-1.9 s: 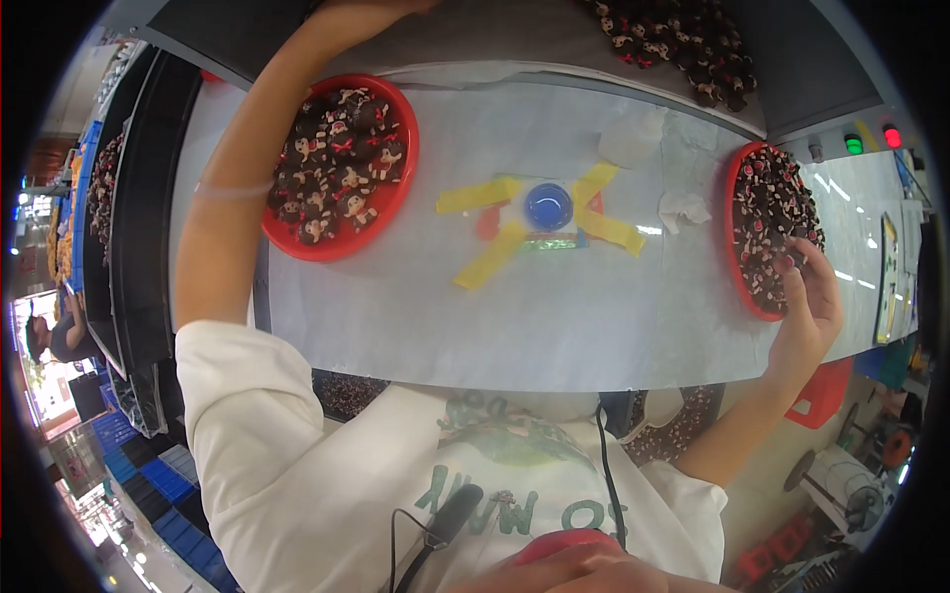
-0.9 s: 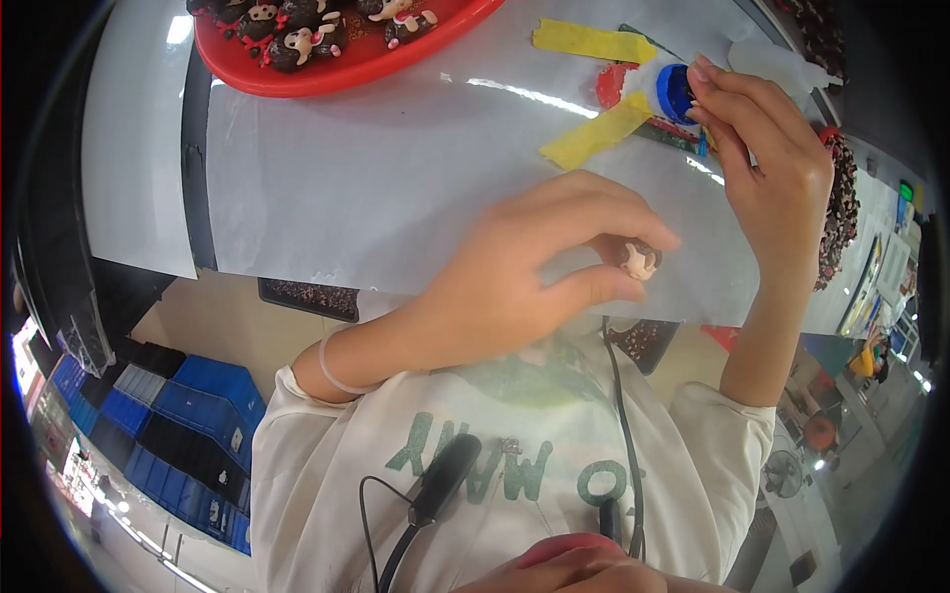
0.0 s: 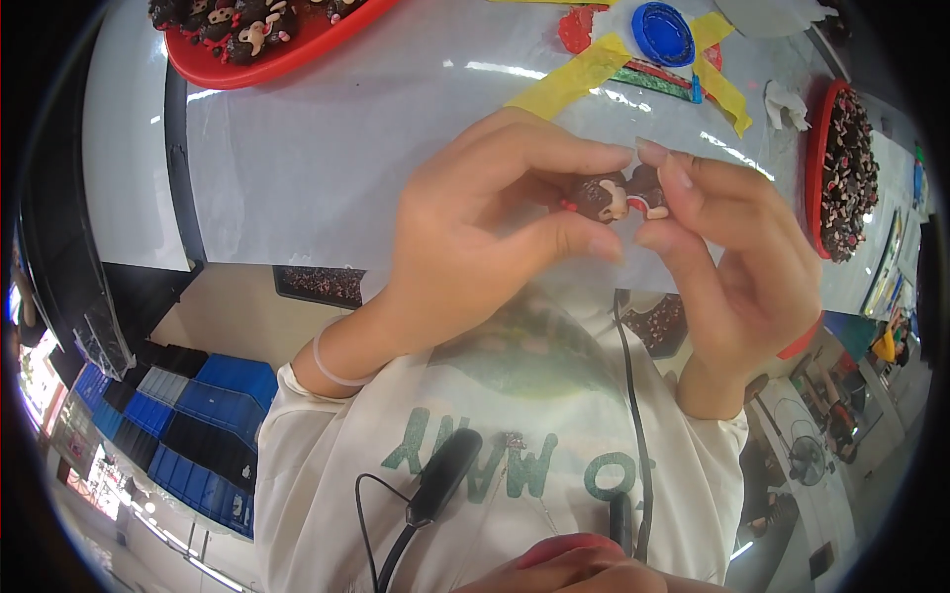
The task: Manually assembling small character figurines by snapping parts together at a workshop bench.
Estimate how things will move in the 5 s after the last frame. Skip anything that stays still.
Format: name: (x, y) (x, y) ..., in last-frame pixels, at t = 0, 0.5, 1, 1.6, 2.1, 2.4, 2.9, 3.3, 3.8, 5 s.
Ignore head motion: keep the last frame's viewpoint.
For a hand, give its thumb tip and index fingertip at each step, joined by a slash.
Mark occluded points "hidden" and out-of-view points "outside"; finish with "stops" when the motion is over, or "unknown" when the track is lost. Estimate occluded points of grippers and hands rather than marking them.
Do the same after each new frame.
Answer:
brown figurine head: (601, 197) (560, 175) hidden hidden hidden hidden hidden hidden hidden hidden
brown figurine body: (646, 193) (589, 161) hidden hidden hidden hidden hidden hidden hidden hidden
brown figurine head: hidden hidden hidden hidden hidden outside (583, 204) (605, 214) (617, 213) (581, 196)
brown figurine body: hidden hidden hidden hidden (857, 167) (885, 210) (819, 139) (707, 39) (677, 40) (630, 191)
left hand: (605, 242)/(611, 153) (606, 225)/(607, 125) outside unknown
right hand: (645, 221)/(672, 183) (609, 230)/(616, 166) (785, 202)/(807, 164) (857, 163)/(860, 142) (859, 173)/(863, 156) (876, 194)/(888, 174) (823, 159)/(835, 106) (725, 59)/(720, 6) (699, 43)/(688, 16) (615, 223)/(651, 194)

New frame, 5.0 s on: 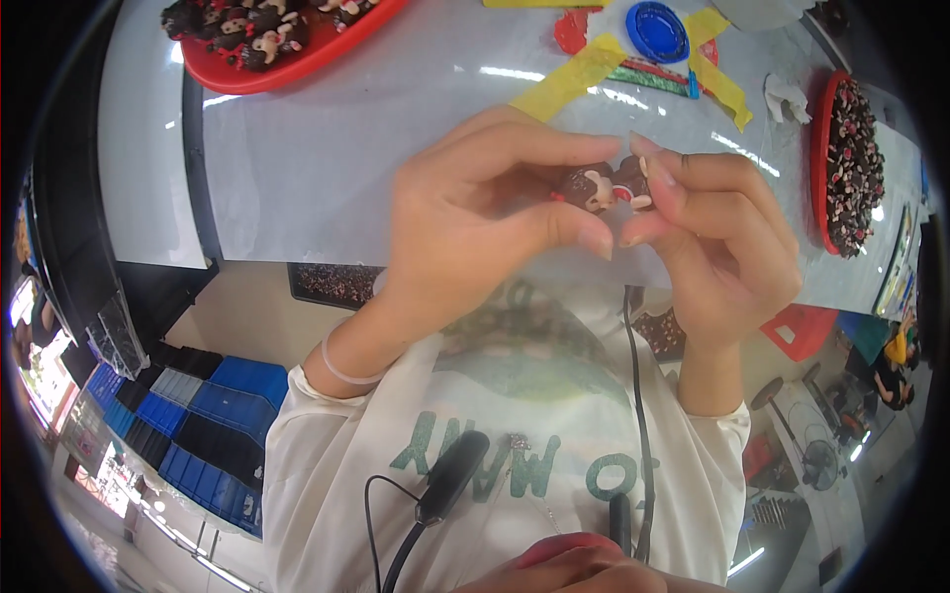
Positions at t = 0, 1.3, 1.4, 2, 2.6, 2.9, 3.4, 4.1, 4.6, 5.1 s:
brown figurine body: hidden hidden hidden hidden hidden (877, 220) (870, 233) (690, 32) (674, 43) (706, 189)
left hand: (595, 225)/(605, 142) outside outside outside outside unknown
right hand: (620, 213)/(654, 185) (822, 199)/(834, 179) (850, 208)/(860, 188) (852, 208)/(865, 202) (873, 217)/(880, 212) (870, 221)/(886, 207) (865, 244)/(877, 220) (709, 55)/(697, 11) (690, 48)/(676, 23) (713, 221)/(725, 135)

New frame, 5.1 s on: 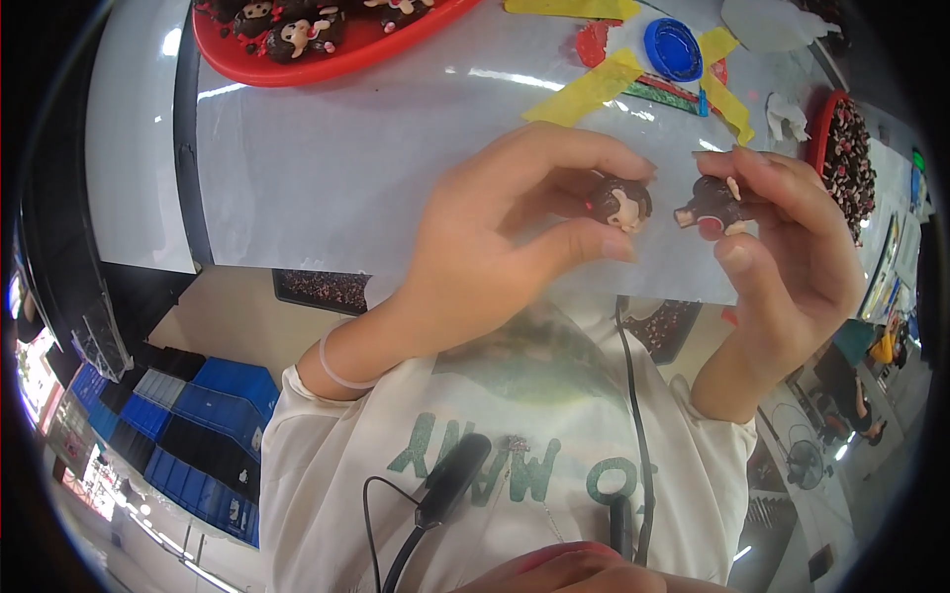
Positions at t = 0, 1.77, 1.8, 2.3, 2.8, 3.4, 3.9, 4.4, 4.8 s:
brown figurine head: hidden hidden hidden hidden (571, 46) (641, 226) (639, 201) (622, 204) (616, 215)
brown figurine body: hidden hidden hidden (859, 204) (866, 230) (687, 51) (746, 79) (675, 200) (658, 212)
left hand: (619, 246)/(632, 167) outside unknown
right hand: (721, 239)/(736, 155) (845, 194)/(853, 172) (845, 193)/(853, 172) (853, 203)/(860, 184) (858, 243)/(859, 190) (708, 67)/(698, 40) (759, 110)/(764, 65) (666, 223)/(700, 189) (638, 237)/(675, 198)

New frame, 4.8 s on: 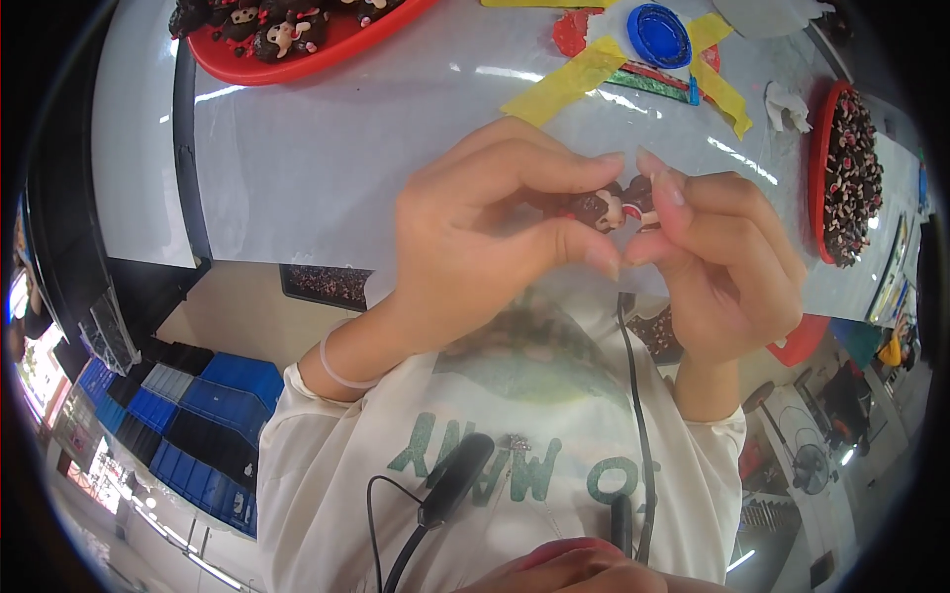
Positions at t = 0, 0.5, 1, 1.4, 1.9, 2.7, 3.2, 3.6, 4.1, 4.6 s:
brown figurine head: (598, 208) (618, 213) (603, 207) (581, 209) hidden hidden hidden hidden hidden hidden
brown figurine body: (641, 203) (655, 188) (630, 191) (594, 165) hidden hidden hidden hidden hidden hidden
brown figurine body: hidden hidden hidden hidden hidden hidden hidden (867, 202) (879, 275) (829, 196)
left hand: (602, 245)/(609, 170) (627, 261)/(603, 167) (599, 248)/(602, 168) (600, 248)/(601, 116) (369, 22)/outside outside unknown
right hand: (620, 230)/(659, 189) (583, 235)/(659, 137) (590, 210)/(629, 149) (640, 222)/(649, 177) (654, 215)/(648, 174) (822, 216)/(843, 191) (862, 199)/(872, 192) (862, 200)/(868, 187) (885, 288)/(893, 257) (826, 218)/(830, 164)

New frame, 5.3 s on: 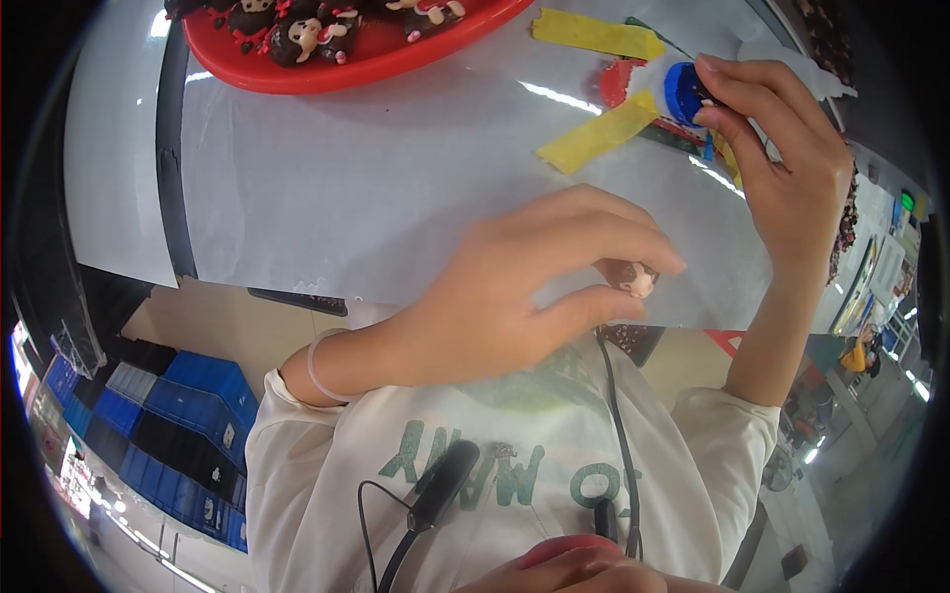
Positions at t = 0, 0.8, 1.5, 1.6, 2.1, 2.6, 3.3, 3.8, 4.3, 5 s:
brown figurine head: (632, 277) (619, 257) (606, 270) (607, 270) (579, 237) hidden hidden hidden hidden hidden
brown figurine body: (701, 95) (739, 258) (648, 271) (649, 268) (602, 223) hidden hidden hidden hidden hidden
brown figurine body: hidden hidden hidden hidden hidden hidden hidden hidden (845, 234) (700, 105)
left hand: (625, 311)/(663, 266) (619, 314)/(629, 215) (604, 311)/(628, 230) (606, 311)/(627, 230) (610, 296)/(619, 210) outside outside unknown
right hand: (712, 110)/(711, 71) (742, 303)/(768, 199) (630, 284)/(669, 281) (632, 287)/(667, 271) (621, 285)/(621, 236) (824, 238)/(835, 215) (823, 248)/(831, 229) (824, 243)/(832, 230) (844, 249)/(858, 225) (716, 117)/(715, 89)

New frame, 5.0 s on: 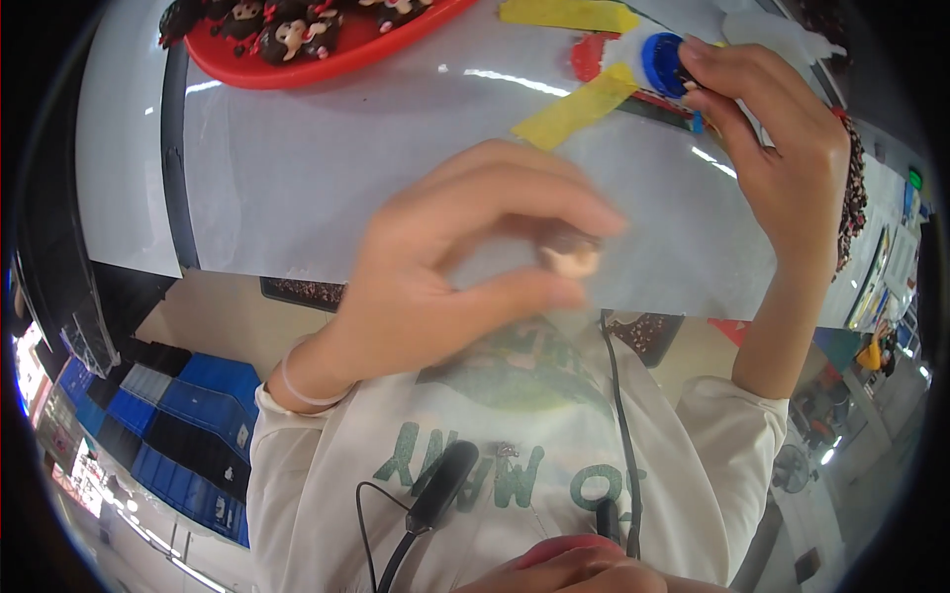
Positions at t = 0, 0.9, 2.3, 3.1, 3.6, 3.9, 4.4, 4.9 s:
brown figurine head: (568, 251) (608, 217) hidden hidden hidden hidden hidden hidden
brown figurine body: (686, 77) (692, 220) hidden hidden hidden hidden hidden hidden
brown figurine body: hidden hidden hidden hidden hidden hidden (869, 233) (845, 213)
left hand: (578, 303)/(591, 211) (620, 272)/(614, 167) outside outside unknown
right hand: (705, 88)/(699, 59) (704, 250)/(722, 174) (687, 247)/(698, 200) (849, 239)/(863, 214) (851, 197)/(862, 175) (850, 195)/(864, 181) (874, 241)/(875, 223) (848, 228)/(848, 179)

